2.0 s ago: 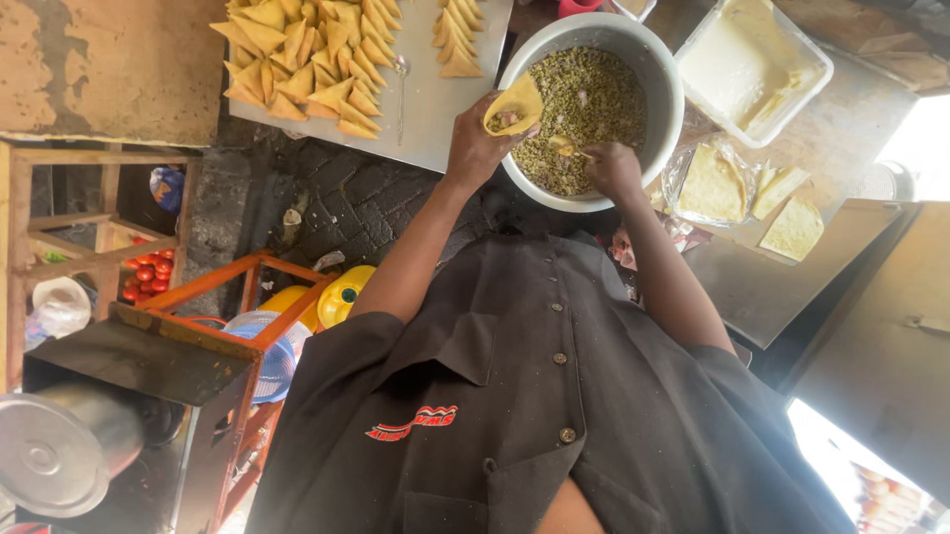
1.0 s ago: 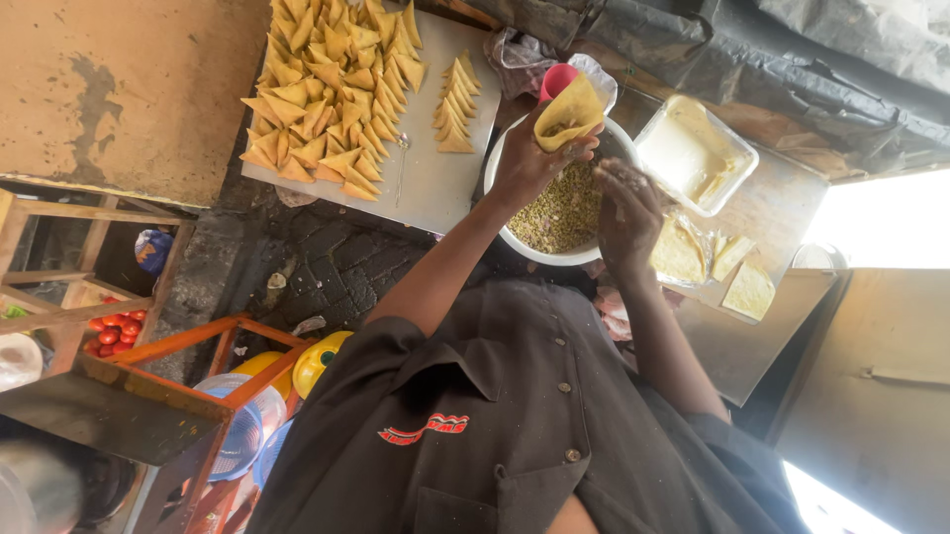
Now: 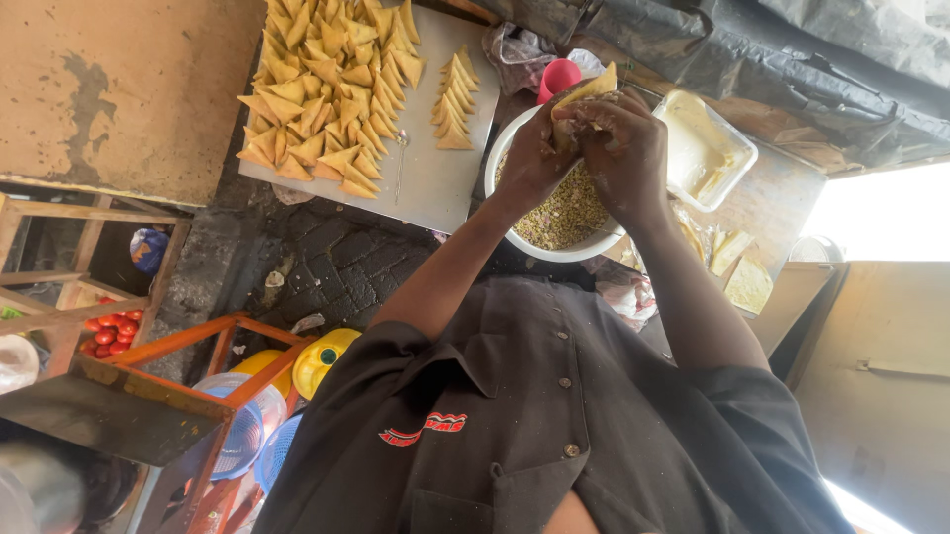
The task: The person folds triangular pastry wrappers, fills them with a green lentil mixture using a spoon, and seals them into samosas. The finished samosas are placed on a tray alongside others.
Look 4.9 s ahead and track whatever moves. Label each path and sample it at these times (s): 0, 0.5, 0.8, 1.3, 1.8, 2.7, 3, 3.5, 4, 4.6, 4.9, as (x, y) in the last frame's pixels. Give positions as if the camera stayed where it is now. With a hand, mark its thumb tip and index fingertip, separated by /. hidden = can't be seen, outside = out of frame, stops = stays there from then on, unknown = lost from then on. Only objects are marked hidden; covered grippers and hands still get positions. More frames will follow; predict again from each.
filled samosa: (583, 101) (532, 139) (522, 127) (591, 152) (589, 188) (644, 183) (644, 182) (564, 168) (529, 164) (539, 161) (540, 161)
left hand: (587, 147)/(582, 97) (550, 151)/(558, 139) (520, 117)/(542, 108) (589, 142)/(609, 131) (602, 189)/(589, 174) (642, 191)/(645, 170) (634, 190)/(644, 169) (562, 179)/(570, 152) (528, 176)/(528, 150) (544, 173)/(545, 150) (545, 173)/(542, 144)
right hand: (578, 134)/(567, 112) (525, 116)/(516, 88) (546, 147)/(545, 124) (615, 169)/(617, 166) (679, 182)/(667, 161) (681, 215)/(669, 177) (682, 220)/(676, 173) (589, 188)/(572, 140) (586, 160)/(564, 104) (590, 162)/(543, 125) (594, 168)/(559, 129)

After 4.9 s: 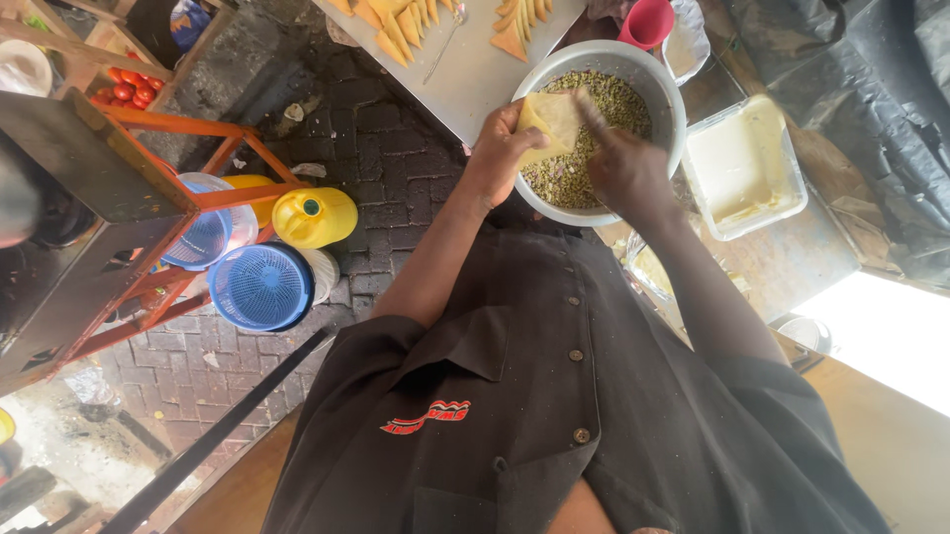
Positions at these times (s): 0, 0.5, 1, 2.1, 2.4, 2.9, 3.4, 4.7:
filled samosa: (548, 123) (580, 160) (582, 138) (601, 169) (602, 166) (559, 129) (514, 147) (429, 11)
left hand: (547, 139)/(561, 104) (581, 180)/(601, 114) (587, 142)/(603, 113) (607, 184)/(612, 167) (603, 187)/(608, 166) (565, 146)/(567, 125) (518, 167)/(518, 142) (435, 18)/outside
right hand: (599, 159)/(582, 98) (589, 141)/(598, 108) (593, 154)/(635, 96) (619, 128)/(639, 74) (615, 132)/(641, 52) (595, 135)/(618, 90) (552, 142)/(562, 108) (516, 144)/(528, 125)

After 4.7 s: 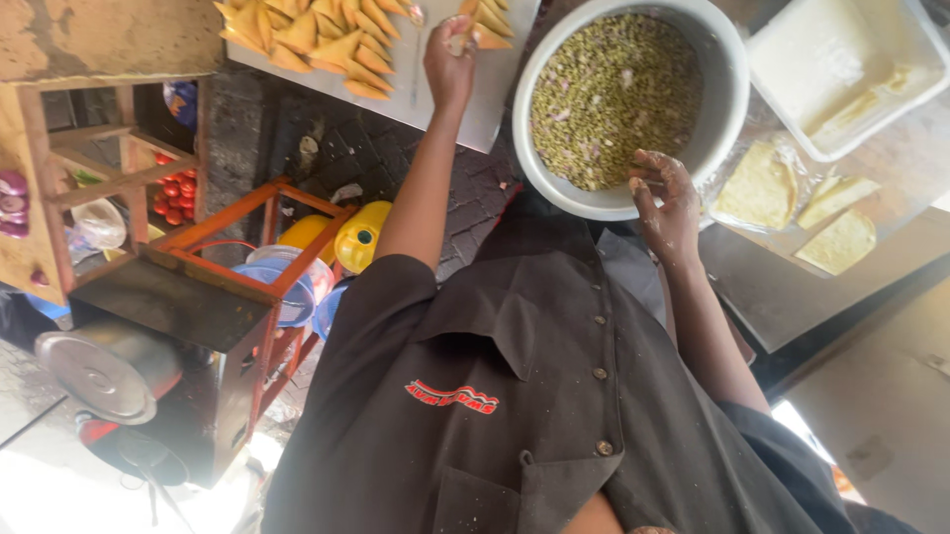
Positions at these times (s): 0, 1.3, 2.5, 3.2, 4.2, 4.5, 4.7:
filled samosa: (466, 36) (579, 45) stops
pastry wrapper: (758, 187) (755, 191) (792, 161) (782, 180) (744, 195) (749, 177) (750, 175)
left hand: (473, 37)/(462, 19) (776, 233)/(787, 216) (782, 242)/(791, 229) (805, 255)/(866, 233) (775, 212)/(789, 196) (776, 238)/(802, 222) (783, 247)/(806, 221)
right hand: (636, 182)/(643, 154) (849, 199)/(847, 195) (875, 178)/(881, 175) (851, 270)/(864, 263) (852, 247)/(868, 233) (816, 249)/(829, 213) (827, 239)/(835, 207)

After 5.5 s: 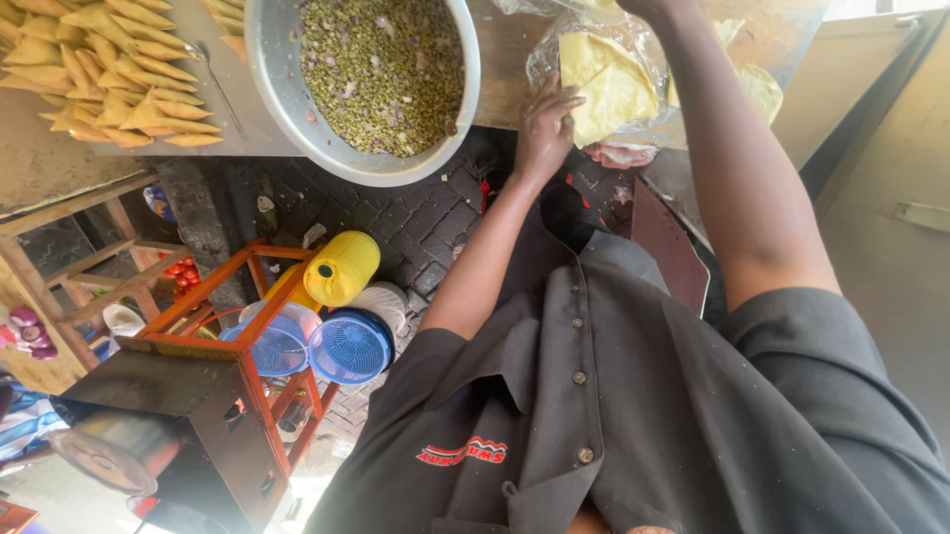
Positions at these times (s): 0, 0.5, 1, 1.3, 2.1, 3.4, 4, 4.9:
pastry wrapper: (603, 86) (603, 84) (600, 87) (608, 85) (603, 88) (613, 90) (572, 108) (514, 91)
torn pastry wrapper: hidden hidden hidden hidden hidden hidden (610, 85) (589, 82)
left hand: (568, 116)/(583, 102) (573, 121)/(584, 95) (562, 119)/(583, 98) (561, 111)/(585, 95) (560, 114)/(584, 98) (605, 62)/(605, 59) (559, 112)/(544, 77) (555, 114)/(554, 89)
right hand: outside (620, 122)/(610, 94) (613, 137)/(608, 89) (601, 158)/(589, 128) (606, 146)/(607, 94) (590, 134)/(604, 113) (578, 126)/(587, 117) (595, 66)/(593, 57)

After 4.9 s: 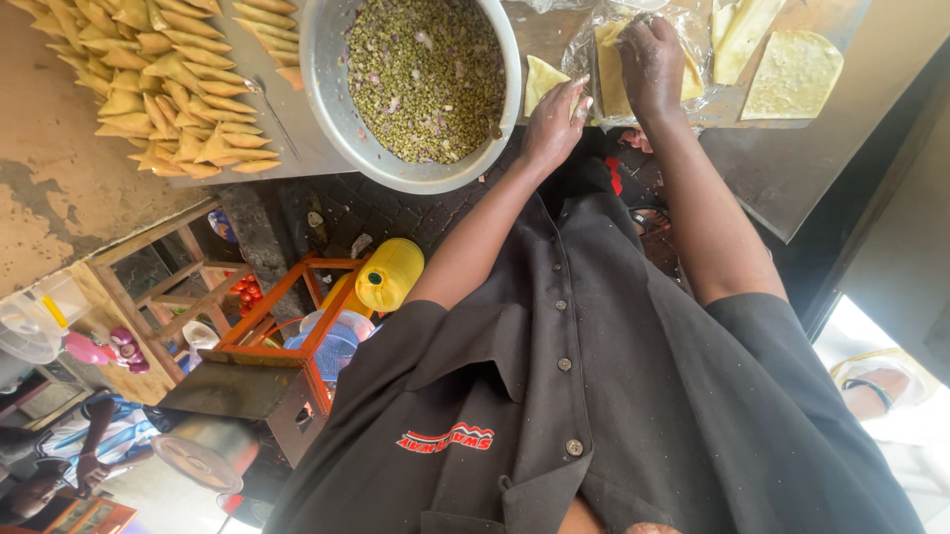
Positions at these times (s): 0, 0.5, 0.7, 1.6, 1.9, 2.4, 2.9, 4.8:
torn pastry wrapper: (620, 67) (626, 68) (622, 66) (627, 51) (643, 59) (636, 64) (701, 116) (737, 30)
left hand: (586, 103)/(584, 77) (590, 78)/(593, 38) (590, 73)/(592, 33) (582, 83)/(587, 50) (609, 108)/(629, 67) (618, 105)/(626, 41) (618, 105)/(632, 94) (599, 117)/(615, 103)
right hand: (627, 49)/(624, 40) (624, 41)/(619, 36) (623, 42)/(619, 32) (625, 57)/(626, 50) (636, 96)/(644, 87) (638, 82)/(653, 61) (711, 130)/(736, 111) unknown

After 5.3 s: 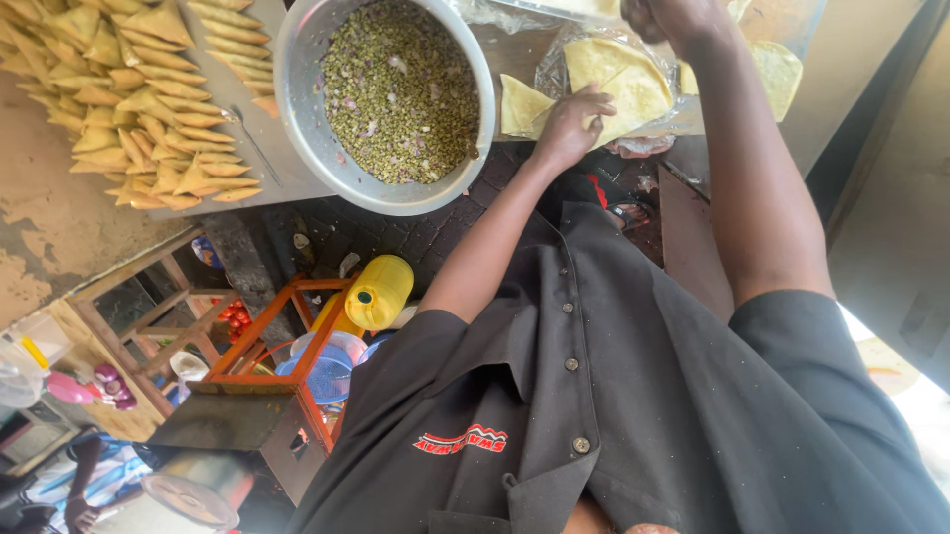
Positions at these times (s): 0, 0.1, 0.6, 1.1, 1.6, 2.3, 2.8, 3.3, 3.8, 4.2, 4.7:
pastry wrapper: (619, 89) (618, 88) (619, 85) (620, 86) (620, 90) (629, 84) (637, 96) (616, 101) (510, 120) stops
pastry wrapper: hidden hidden hidden hidden hidden hidden hidden hidden (616, 86) (620, 102) (597, 82)
left hand: (597, 123)/(611, 120) (588, 119)/(604, 117) (578, 119)/(578, 131) (580, 110)/(588, 110) (580, 110)/(585, 113) (583, 135)/(588, 143) (613, 83)/(608, 73) (592, 66)/(592, 50) (510, 158)/(503, 145) (532, 154)/(532, 140) (553, 121)/(553, 89)

